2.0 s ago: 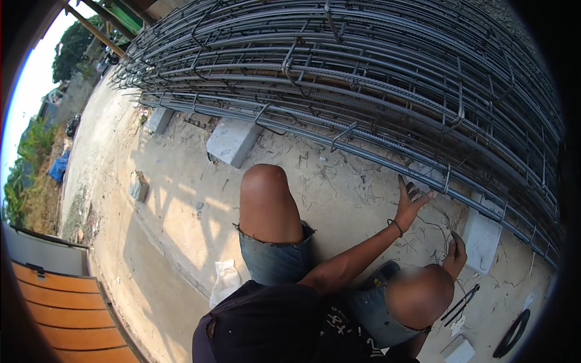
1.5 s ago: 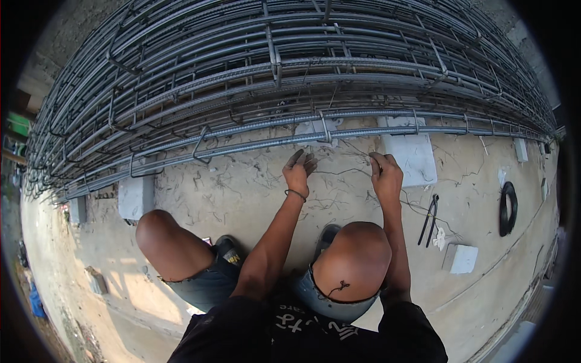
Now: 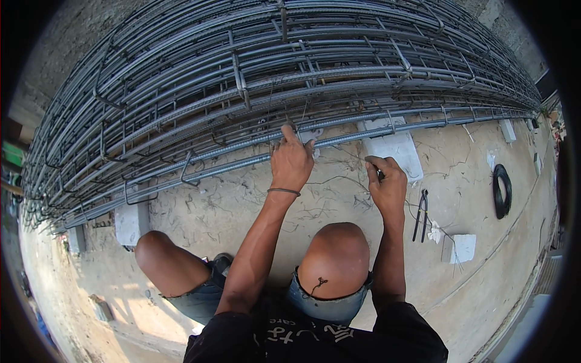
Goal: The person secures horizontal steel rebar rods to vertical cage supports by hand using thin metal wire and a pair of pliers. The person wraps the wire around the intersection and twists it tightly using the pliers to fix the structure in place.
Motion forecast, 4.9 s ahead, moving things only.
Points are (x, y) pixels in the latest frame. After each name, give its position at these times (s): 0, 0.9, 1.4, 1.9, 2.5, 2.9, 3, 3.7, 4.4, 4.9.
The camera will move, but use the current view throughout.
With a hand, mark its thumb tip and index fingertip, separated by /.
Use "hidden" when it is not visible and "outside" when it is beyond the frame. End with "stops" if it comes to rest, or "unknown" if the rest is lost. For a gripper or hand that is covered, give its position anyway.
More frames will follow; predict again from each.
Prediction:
thin metal tie wire: (356, 158) (267, 150) (290, 134) (309, 132) (308, 135) (291, 166) (288, 166) (280, 164) (289, 168) (279, 162)
left hand: (310, 142)/(291, 130) (265, 165)/(259, 155) (275, 166)/(271, 152) (277, 147)/(271, 143) (271, 165)/(273, 158) (267, 170)/(269, 159) (265, 169)/(270, 157) (272, 169)/(273, 153) (274, 155)/(265, 157) (261, 154)/(256, 149)
right hand: (371, 165)/(371, 160) (277, 145)/(273, 137) (290, 151)/(284, 148) (306, 156)/(309, 149) (294, 161)/(297, 155) (287, 168)/(288, 164) (286, 168)/(288, 163) (287, 157)/(278, 161) (287, 170)/(292, 165) (279, 161)/(279, 160)

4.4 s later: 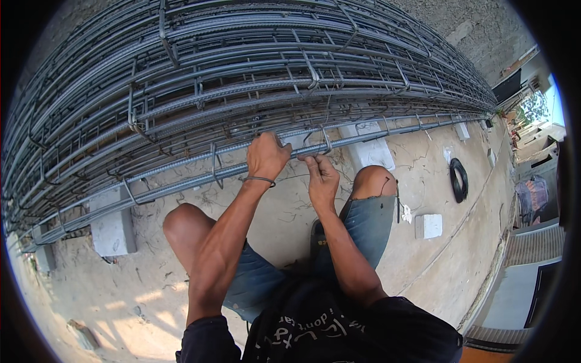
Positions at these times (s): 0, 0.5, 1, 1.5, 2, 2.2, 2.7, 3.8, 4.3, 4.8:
thin metal tie wire: (304, 156) (291, 152) (299, 156) (296, 141) (323, 129) (328, 135) (326, 155) (308, 128) (297, 131) (307, 127)
left hand: (289, 145)/(278, 147) (279, 143)/(273, 139) (285, 150)/(285, 136) (286, 145)/(288, 137) (294, 136)/(287, 137) (298, 147)/(290, 136) (297, 146)/(291, 142) (301, 153)/(291, 148) stops
right hand: (304, 158)/(305, 154) (294, 150)/(290, 151) (297, 162)/(300, 157) (298, 134)/(294, 141) (326, 131)/(327, 128) (334, 137)/(324, 133) (323, 157)/(317, 159) (312, 135)/(310, 131) (290, 139)/(288, 138) (299, 129)/(298, 124)

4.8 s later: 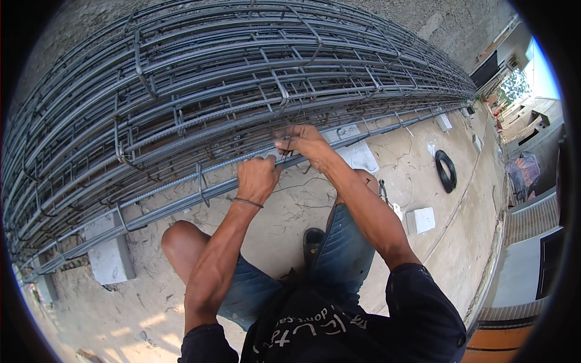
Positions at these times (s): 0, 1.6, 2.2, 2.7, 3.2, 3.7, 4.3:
thin metal tie wire: (285, 142) (271, 179) (315, 146) (310, 157) (325, 128) (332, 117) (344, 112)
left hand: (279, 168)/(272, 161) (282, 163)/(272, 152) (270, 157)/(268, 152) (267, 158)/(265, 153) (277, 152)/(270, 145) (301, 160)/(300, 155) (301, 161)/(301, 155)
right hand: (277, 145)/(276, 140) (269, 205)/(270, 199) (344, 155)/(341, 146) (337, 169)/(334, 163) (350, 133)/(350, 129) (351, 118)/(353, 114) (348, 108)/(354, 105)

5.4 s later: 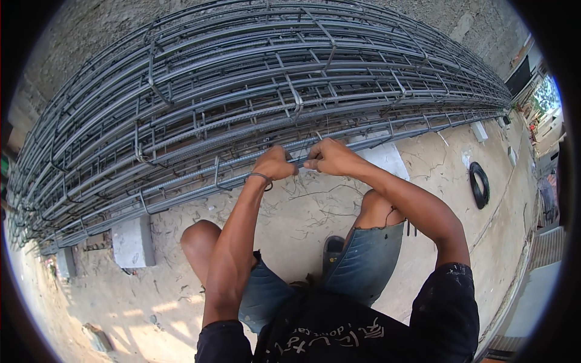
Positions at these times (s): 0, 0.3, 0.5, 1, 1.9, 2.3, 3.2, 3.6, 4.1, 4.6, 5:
thin metal tie wire: (302, 164) (293, 169) (297, 171) (298, 169) (305, 171) (326, 151) (313, 149) (301, 151) (297, 152) (304, 156) (304, 162)
left hand: (291, 171)/(286, 162) (290, 173)/(289, 162) (295, 169)/(294, 161) (298, 164)/(294, 161) (302, 174)/(297, 167) (301, 169)/(297, 166) (296, 168)/(298, 163) (300, 157)/(292, 150) (295, 160)/(288, 157) (302, 164)/(299, 155) (300, 169)/(302, 157)
right hand: (306, 163)/(309, 163) (294, 166)/(288, 172) (298, 175)/(298, 181) (305, 175)/(305, 175) (310, 190)/(315, 187) (333, 155)/(337, 152) (322, 154)/(321, 151) (309, 148)/(308, 151) (298, 149)/(303, 147) (305, 152)/(304, 152) (310, 171)/(306, 167)

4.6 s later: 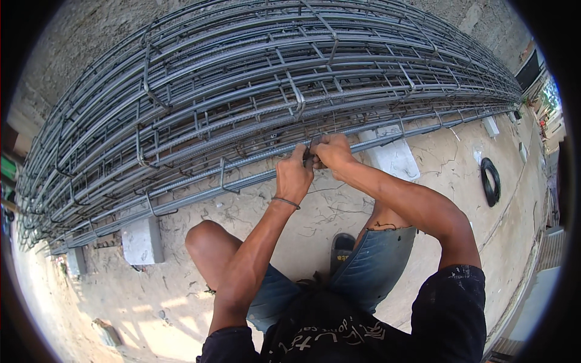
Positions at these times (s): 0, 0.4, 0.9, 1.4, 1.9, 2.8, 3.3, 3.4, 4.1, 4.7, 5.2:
thin metal tie wire: (310, 152) (311, 160) (329, 129) (319, 129) (320, 131) (318, 132) (315, 133) (316, 133) (314, 133) (312, 132) (309, 132)
left hand: (309, 161)/(305, 152) (307, 166)/(309, 154) (303, 142)/(298, 134) (314, 127)/(299, 129) (309, 143)/(305, 129) (307, 144)/(308, 131) (299, 136)/(294, 135) (299, 139)/(292, 140) (287, 143)/(299, 135) (295, 145)/(301, 134) (295, 149)/(295, 136)
right hand: (312, 149)/(311, 148) (317, 168)/(312, 164) (339, 138)/(334, 133) (325, 133)/(324, 137) (324, 132)/(321, 136) (322, 134)/(322, 138) (322, 135)/(324, 137) (322, 135)/(324, 136) (319, 134)/(317, 139) (317, 133)/(316, 137) (319, 136)/(317, 132)

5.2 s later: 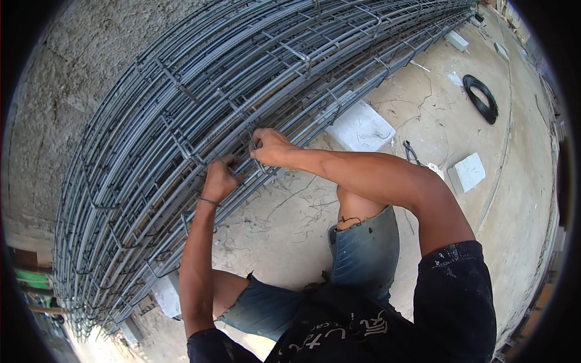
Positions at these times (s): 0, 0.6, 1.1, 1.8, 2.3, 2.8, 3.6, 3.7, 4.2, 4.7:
thin metal tie wire: (250, 152) (248, 152) (251, 151) (250, 152) (251, 144) (266, 132) (293, 113) (308, 116) (315, 163) (280, 150)
left hand: (245, 174)/(241, 162) (228, 168)/(226, 164) (224, 164)/(221, 164) (234, 172)/(231, 165) (233, 172)/(235, 160) (257, 181)/(240, 172) (278, 196)/(273, 194) (279, 200)/(275, 195) (292, 221)/(291, 211) (177, 264)/(176, 264)
right hand: (258, 153)/(256, 149) (253, 153)/(253, 152) (257, 152)/(258, 152) (253, 151)/(255, 149) (256, 141)/(257, 146) (276, 121)/(275, 130) (306, 113)/(318, 109) (314, 115)/(326, 112) (325, 158)/(315, 163) (280, 139)/(286, 152)

